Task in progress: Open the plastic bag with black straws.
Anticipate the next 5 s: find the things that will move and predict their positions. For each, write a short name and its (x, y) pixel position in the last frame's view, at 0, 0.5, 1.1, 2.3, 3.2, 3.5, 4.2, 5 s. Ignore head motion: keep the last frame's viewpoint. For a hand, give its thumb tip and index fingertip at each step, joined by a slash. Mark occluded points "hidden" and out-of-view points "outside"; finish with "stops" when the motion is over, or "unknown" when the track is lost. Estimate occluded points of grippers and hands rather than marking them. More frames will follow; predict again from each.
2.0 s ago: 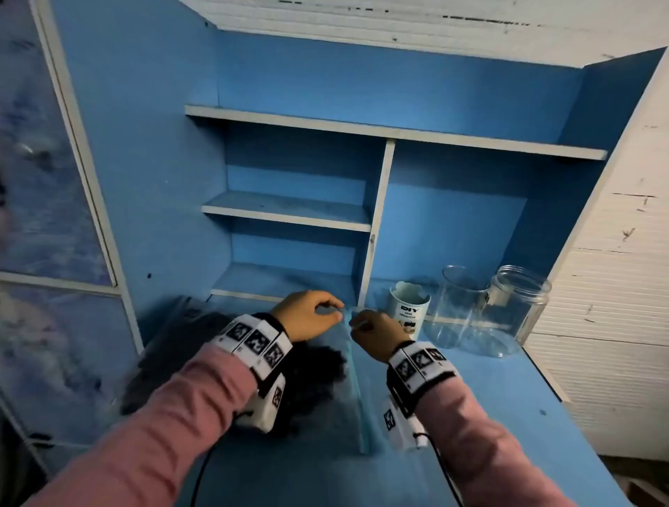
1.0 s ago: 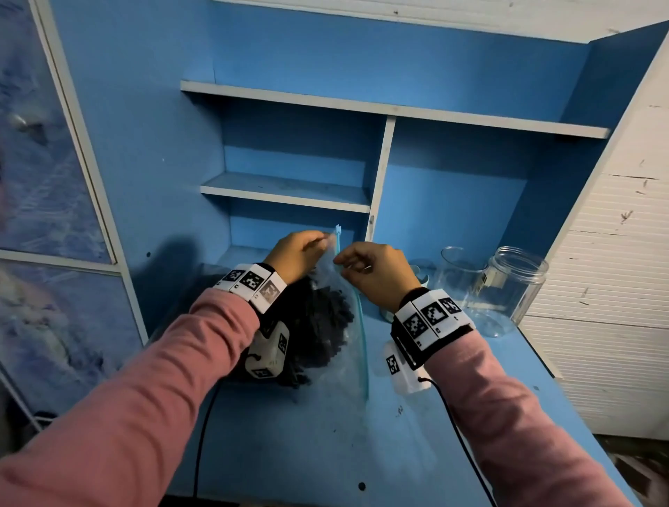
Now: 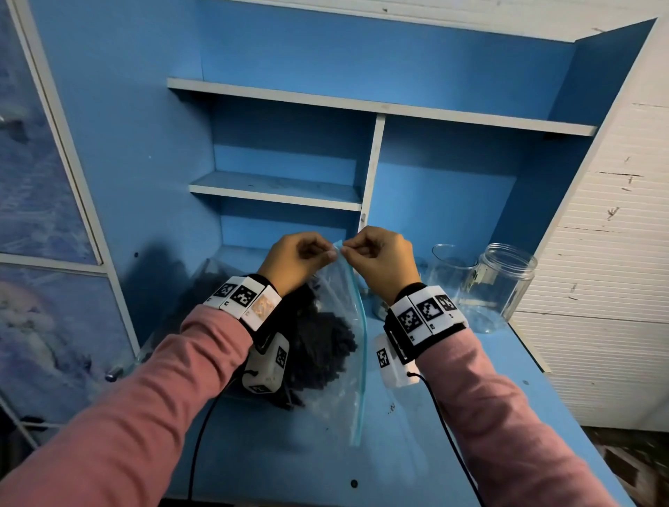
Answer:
clear zip bag of black straws: (295, 339) (295, 328) (300, 324) (309, 316) (308, 313) (309, 323) (313, 305) (324, 291)
left hand: (337, 256)/(334, 251) (318, 241)/(318, 241) (338, 258)/(350, 255) (333, 256)/(341, 261) (311, 256)/(309, 250) (300, 273)/(310, 254) (311, 253)/(318, 229) (303, 245)/(314, 216)
right hand: (345, 248)/(348, 249) (359, 297)/(364, 299) (359, 267)/(361, 269) (395, 314)/(399, 312) (359, 300)/(348, 287) (341, 287)/(337, 278) (357, 268)/(337, 242) (343, 262)/(340, 239)

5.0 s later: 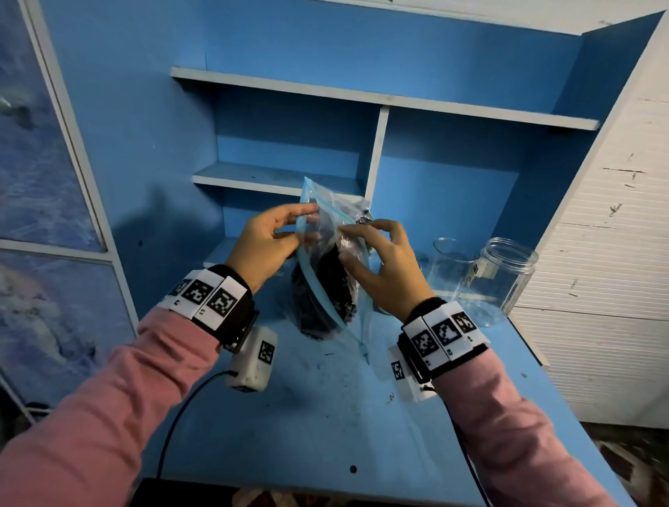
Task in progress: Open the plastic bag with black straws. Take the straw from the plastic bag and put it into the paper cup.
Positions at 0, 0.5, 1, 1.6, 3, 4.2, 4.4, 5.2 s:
clear zip bag of black straws: (326, 280) (323, 280) (322, 281) (318, 282) (338, 251) (332, 253) (334, 256) (332, 260)
left hand: (305, 235)/(316, 207) (304, 226)/(313, 214) (307, 229)/(310, 230) (296, 210)/(307, 219) (306, 191)/(318, 185) (304, 238)/(302, 205) (316, 229)/(305, 195) (311, 240)/(316, 210)
right hand: (344, 253)/(342, 230) (347, 239)/(353, 222) (367, 225)/(358, 230) (352, 228)/(354, 223) (384, 241)/(368, 220) (353, 234)/(357, 211) (363, 237)/(374, 199) (351, 235)/(363, 211)

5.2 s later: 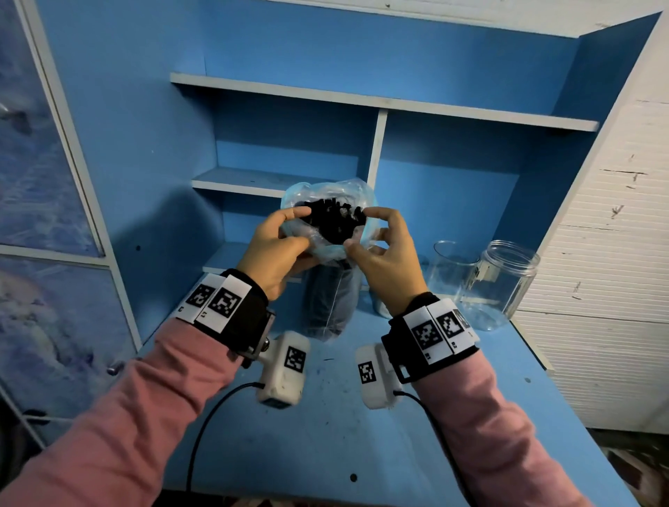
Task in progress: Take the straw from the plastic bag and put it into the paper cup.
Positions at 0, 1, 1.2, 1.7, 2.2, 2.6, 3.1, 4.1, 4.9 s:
clear zip bag of black straws: (330, 263) (333, 272) (334, 276) (333, 276) (332, 276) (336, 277) (338, 286) (340, 291) (336, 279)
left hand: (310, 243)/(314, 213) (324, 251)/(313, 211) (326, 261)/(310, 229) (302, 260)/(298, 243) (292, 246)/(291, 232) (292, 262)/(300, 241) (314, 242)/(312, 248) (306, 231)/(307, 245) (302, 243)/(304, 232)
right hand: (350, 237)/(362, 213) (362, 241)/(388, 234) (375, 260)/(387, 239) (373, 259)/(378, 258) (377, 245)/(377, 237) (386, 247)/(381, 237) (387, 246)/(373, 232) (377, 240)/(371, 231) (373, 242)/(364, 238)

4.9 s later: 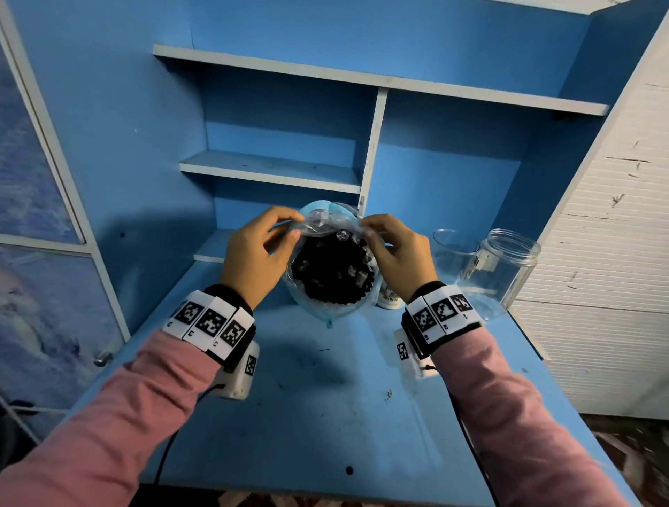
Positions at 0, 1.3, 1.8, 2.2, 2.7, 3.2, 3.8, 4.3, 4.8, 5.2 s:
clear zip bag of black straws: (332, 269) (339, 278) (340, 278) (343, 281) (346, 284) (355, 277) (341, 278) (335, 275) (338, 270) (342, 270)
left hand: (296, 230)/(299, 219) (312, 221)/(314, 229) (312, 219)/(310, 220) (340, 241)/(328, 227) (311, 226)/(314, 234) (316, 225)/(326, 229) (320, 224)/(308, 224) (302, 218)/(303, 217) (292, 229)/(294, 221) (327, 231)/(322, 219)
right hand: (371, 230)/(361, 226) (366, 225)/(373, 242) (350, 236)/(358, 225) (363, 220)/(361, 226) (356, 225)/(358, 237) (404, 235)/(399, 234) (393, 228)/(381, 226) (390, 224)/(388, 233) (390, 224)/(392, 230) (374, 230)/(388, 224)

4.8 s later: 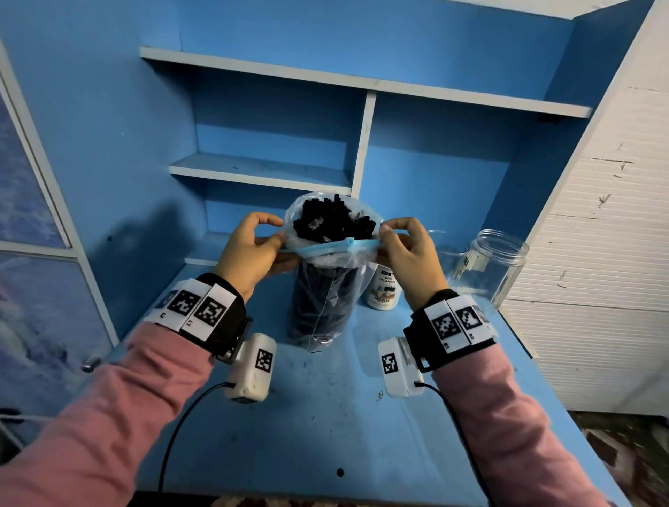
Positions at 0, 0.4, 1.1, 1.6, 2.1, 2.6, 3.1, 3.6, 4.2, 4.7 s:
clear zip bag of black straws: (328, 272) (332, 272) (335, 274) (327, 275) (327, 276) (336, 267) (334, 279) (335, 286) (340, 295) (341, 298)
left hand: (282, 231)/(283, 224) (317, 233)/(311, 221) (308, 252)/(308, 225) (293, 250)/(299, 240) (281, 244)/(280, 233) (286, 244)/(306, 220) (300, 239)/(298, 239) (301, 243)/(303, 231) (310, 233)/(313, 241) (311, 239)/(319, 239)
right hand: (379, 225)/(381, 231) (363, 232)/(378, 226) (377, 240)/(384, 232) (378, 238)/(378, 242) (388, 251)/(373, 238) (377, 233)/(372, 211) (367, 242)/(363, 237) (358, 244)/(364, 248) (364, 240)/(356, 246) (353, 234)/(351, 244)

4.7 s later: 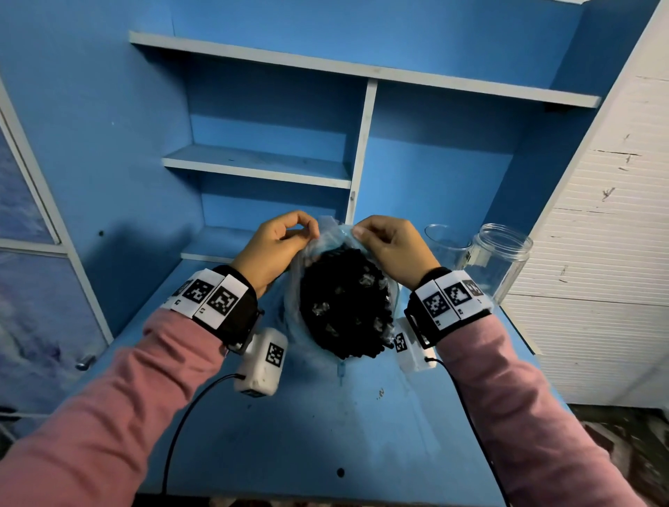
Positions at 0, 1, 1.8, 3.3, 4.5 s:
clear zip bag of black straws: (341, 295) (311, 270) (319, 281) (318, 268) (327, 271)
left hand: (310, 233)/(319, 234) (275, 226)/(269, 222) (283, 235)/(287, 220) (294, 239)/(276, 209) (292, 269)/(293, 224)
right hand: (353, 228)/(351, 238) (363, 232)/(352, 230) (370, 238)/(362, 233) (354, 264)/(351, 260) (379, 227)/(376, 231)

